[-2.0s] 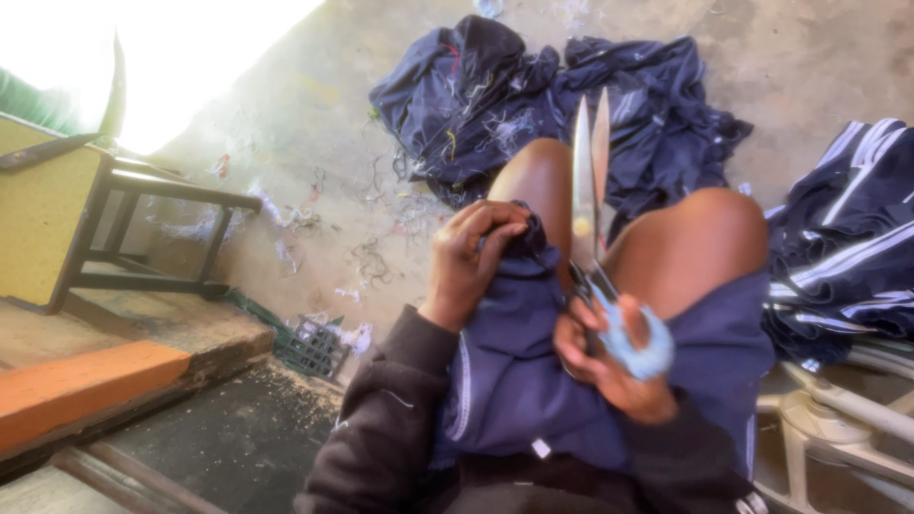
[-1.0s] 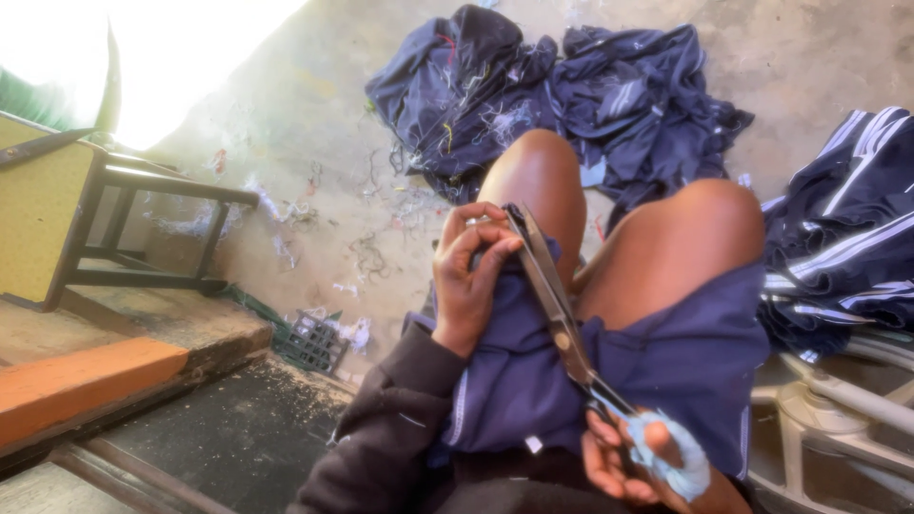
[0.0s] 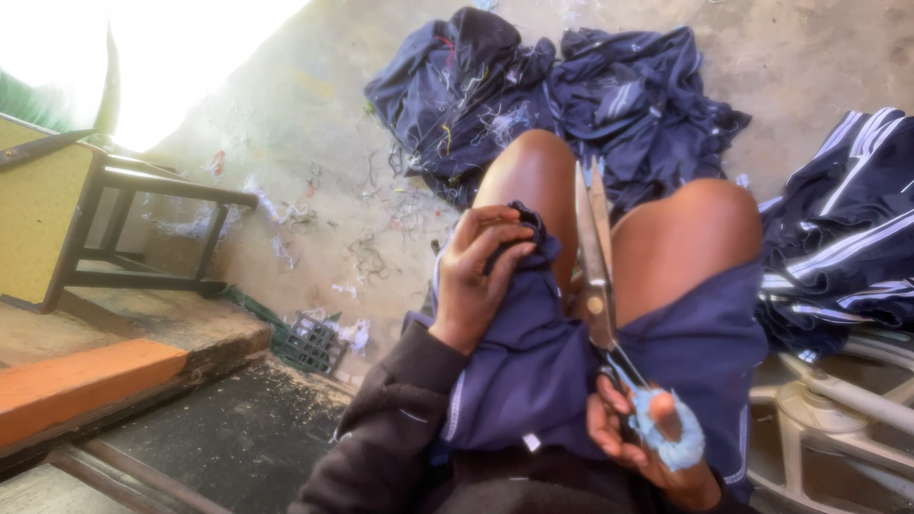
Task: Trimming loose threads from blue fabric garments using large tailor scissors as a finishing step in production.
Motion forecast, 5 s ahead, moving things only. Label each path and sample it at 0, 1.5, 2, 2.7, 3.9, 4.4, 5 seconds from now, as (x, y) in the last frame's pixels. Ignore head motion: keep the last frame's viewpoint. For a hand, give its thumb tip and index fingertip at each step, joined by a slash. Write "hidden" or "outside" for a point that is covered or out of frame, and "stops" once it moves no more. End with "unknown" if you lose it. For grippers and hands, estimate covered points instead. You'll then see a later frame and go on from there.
large tailor scissors with blue-wrapped handle: (597, 310) (628, 170) (622, 169) (619, 162) (547, 203) (561, 200) (587, 193)
navy garment with white side stripes: (560, 371) (548, 336) (561, 331) (550, 329) (519, 335) (523, 341) (524, 340)
left hand: (525, 241)/(526, 232) (485, 227)/(473, 210) (551, 204)/(545, 199) (516, 196)/(506, 191) (403, 215)/(398, 212) (454, 350)/(445, 337) (447, 311)/(410, 288)
right hand: (662, 403)/(626, 413) (652, 225)/(599, 244) (632, 229)/(590, 246) (635, 232)/(594, 254) (571, 258)/(551, 282) (579, 255)/(563, 279) (598, 275)/(591, 290)

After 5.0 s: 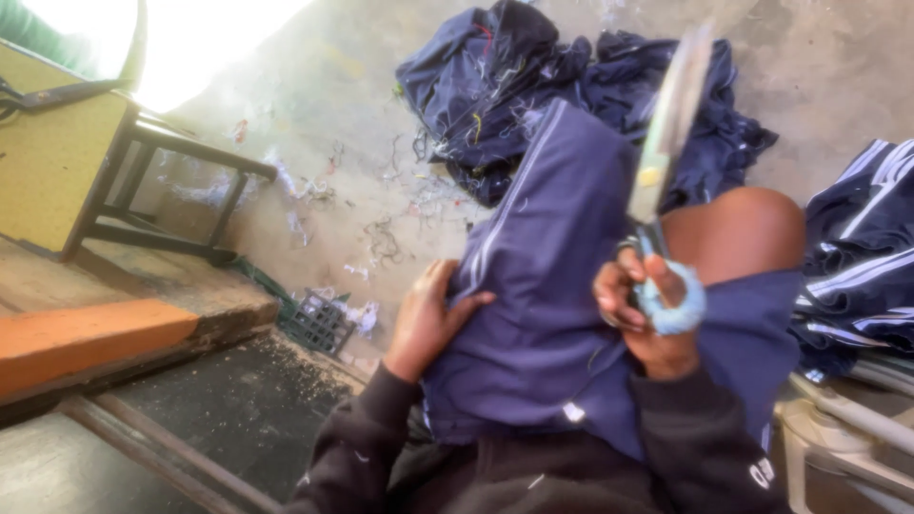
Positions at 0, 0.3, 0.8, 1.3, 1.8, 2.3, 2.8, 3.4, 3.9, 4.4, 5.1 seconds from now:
large tailor scissors with blue-wrapped handle: (648, 186) (831, 291) (819, 324) (707, 264) (705, 263) (698, 253) (692, 248) (639, 349) (612, 346) (627, 330) (655, 320)
navy garment with white side stripes: (564, 328) (587, 302) (631, 309) (603, 330) (579, 325) (569, 282) (591, 291) (596, 289) (602, 300) (607, 286) (595, 294)
left hand: (488, 292)/(451, 267) (455, 190)/(442, 167) (519, 373)/(549, 369) (444, 357)/(464, 321) (471, 74)/(459, 84) (457, 85)/(449, 102) (589, 231)/(595, 211) (580, 212)/(577, 220) (587, 220)/(582, 231) (559, 209)/(569, 198) (583, 221)/(577, 222)
right hand: (653, 267)/(640, 283) (733, 377)/(765, 381) (741, 401)/(766, 412) (651, 342)/(669, 343) (648, 336)/(660, 340) (648, 331)/(661, 333) (644, 328)/(662, 331) (720, 434)/(677, 446) (678, 422)/(646, 437) (673, 404)/(651, 424) (696, 400)/(673, 418)

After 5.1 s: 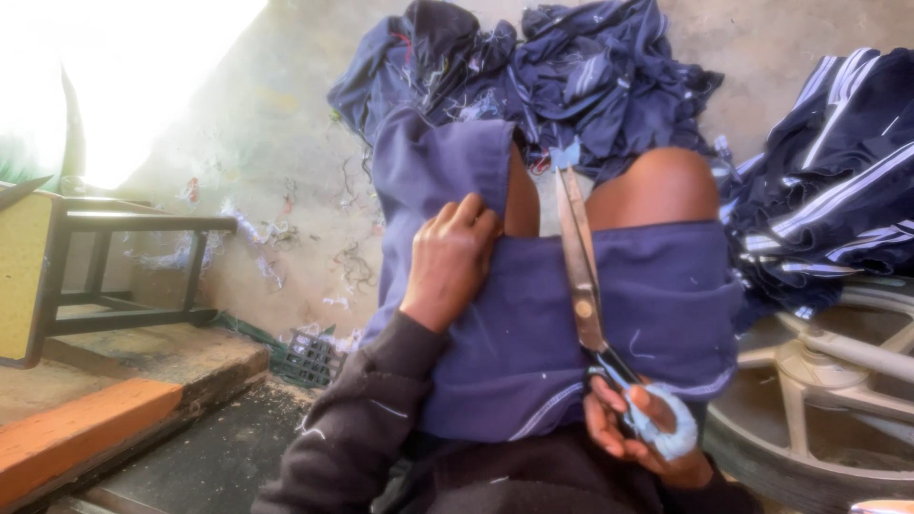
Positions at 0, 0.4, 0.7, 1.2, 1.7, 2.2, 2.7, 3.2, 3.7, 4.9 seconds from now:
large tailor scissors with blue-wrapped handle: (586, 314) (584, 312) (581, 314) (562, 349) (543, 329) (530, 308) (622, 273) (719, 163) (808, 100) (774, 179)
navy garment with white side stripes: (521, 300) (519, 299) (518, 298) (513, 302) (509, 305) (502, 308) (520, 303) (506, 260) (534, 260) (510, 262)
left hand: (494, 229)/(489, 231) (473, 210)/(476, 216) (495, 225)/(493, 206) (482, 214)/(481, 223) (486, 214)/(481, 223) (478, 211)/(477, 220) (437, 199)/(424, 197) (356, 132)/(326, 113) (483, 371)/(512, 347) (619, 288)/(623, 290)
right hand: (633, 393)/(620, 412) (634, 390)/(619, 409) (629, 390)/(616, 411) (628, 420)/(610, 434) (599, 400)/(585, 415) (563, 373)/(567, 402) (681, 376)/(647, 378) (764, 248)/(690, 262) (839, 185)/(750, 209) (775, 240)/(722, 253)

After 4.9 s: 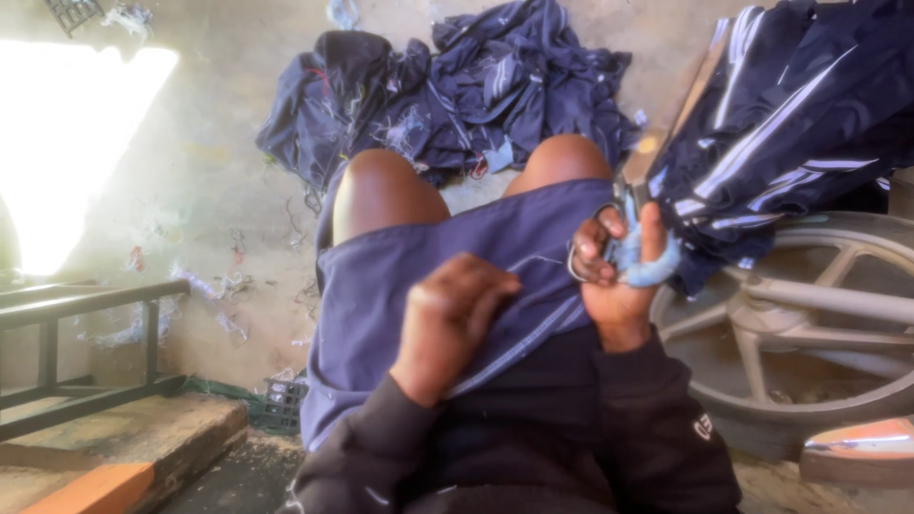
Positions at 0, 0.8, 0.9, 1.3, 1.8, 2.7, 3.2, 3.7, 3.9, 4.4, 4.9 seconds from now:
large tailor scissors with blue-wrapped handle: (644, 153) (683, 159) (717, 159) (664, 156) (673, 151) (732, 152) (763, 170) (745, 184) (749, 185) (662, 181) (650, 181)
navy garment with white side stripes: (414, 278) (484, 290) (473, 290) (495, 293) (464, 282) (481, 278) (466, 300) (435, 290) (438, 278) (434, 271) (422, 264)
left hand: (512, 286)/(517, 287) (485, 286)/(481, 286) (416, 254)/(415, 257) (501, 276)/(493, 249) (380, 154)/(376, 155) (430, 231)/(404, 173) (448, 382)/(473, 358) (598, 255)/(596, 201) (622, 240)/(608, 223) (536, 167)/(535, 168) (565, 206)/(568, 194)
right hand: (659, 209)/(616, 230) (695, 216)/(649, 235) (725, 219)/(677, 236) (667, 213)/(628, 232) (669, 205)/(634, 224) (688, 215)/(677, 235) (701, 237)/(690, 254) (693, 249)/(678, 266) (698, 252)/(681, 270) (616, 239)/(606, 259) (607, 244)/(596, 268)

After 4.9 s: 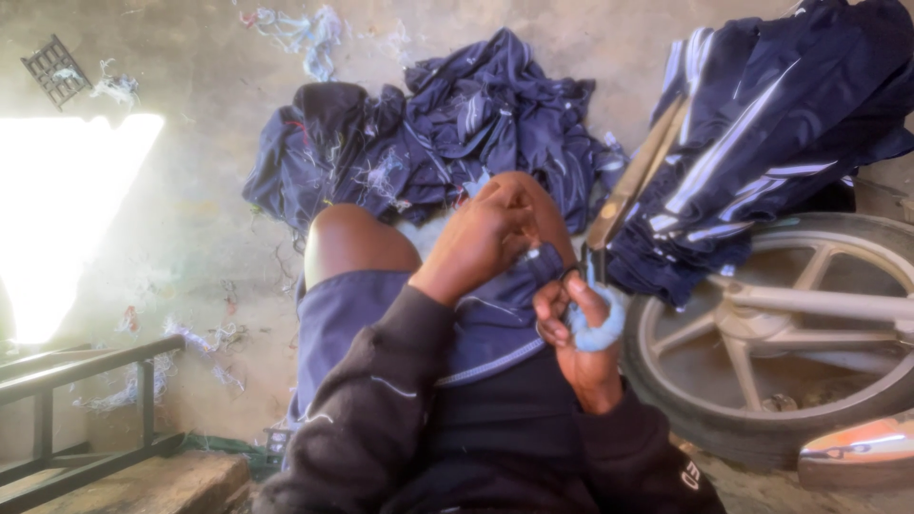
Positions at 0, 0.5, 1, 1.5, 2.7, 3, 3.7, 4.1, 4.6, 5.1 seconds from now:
large tailor scissors with blue-wrapped handle: (607, 217) (574, 377) (564, 389) (560, 365) (638, 238) (592, 222) (598, 221) (598, 221) (599, 219) (614, 221)
navy garment with white side stripes: (400, 314) (388, 336) (394, 340) (401, 339) (409, 345) (395, 341) (388, 332) (387, 327) (417, 324) (403, 329)
left hand: (532, 245)/(533, 234) (500, 240)/(501, 245) (502, 257)/(506, 263) (514, 291)/(531, 290) (522, 347)/(521, 320) (498, 308)/(498, 311) (485, 287)/(489, 286) (477, 310)/(471, 283) (271, 228)/(293, 239) (520, 400)/(518, 300)
right hand: (575, 280)/(567, 303) (658, 482)/(612, 490) (649, 483)/(608, 502) (674, 434)/(599, 473) (615, 315)/(611, 330) (569, 285)/(569, 310) (578, 284)/(578, 302) (583, 284)/(582, 300) (583, 282)/(584, 298) (588, 292)/(593, 302)

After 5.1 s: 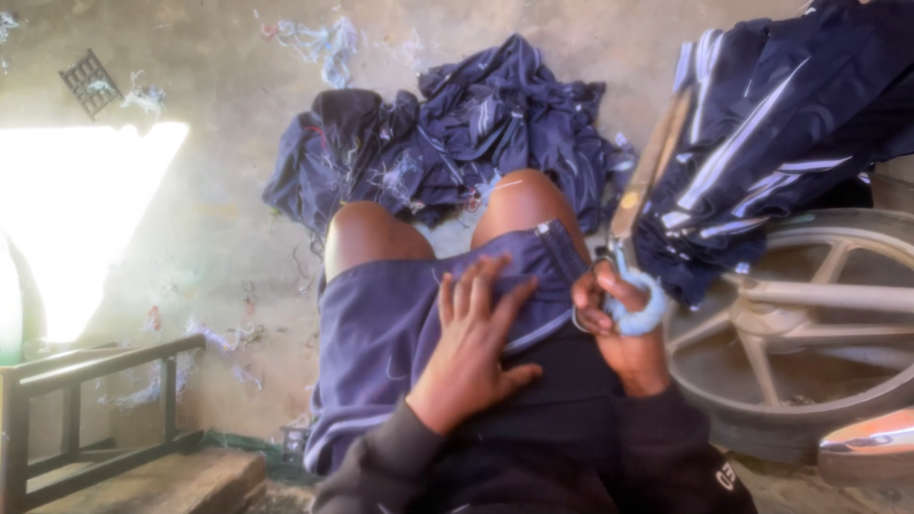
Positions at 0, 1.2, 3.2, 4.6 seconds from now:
large tailor scissors with blue-wrapped handle: (627, 206) (668, 241) hidden (602, 195)
navy garment with white side stripes: (421, 311) (436, 309) (483, 433) (421, 291)
left hand: (536, 380)/(533, 280) (561, 275)/(560, 272) outside/(226, 508) (520, 251)/(519, 238)
right hand: (602, 275)/(607, 286) (619, 352)/(613, 309) outside (586, 255)/(572, 274)

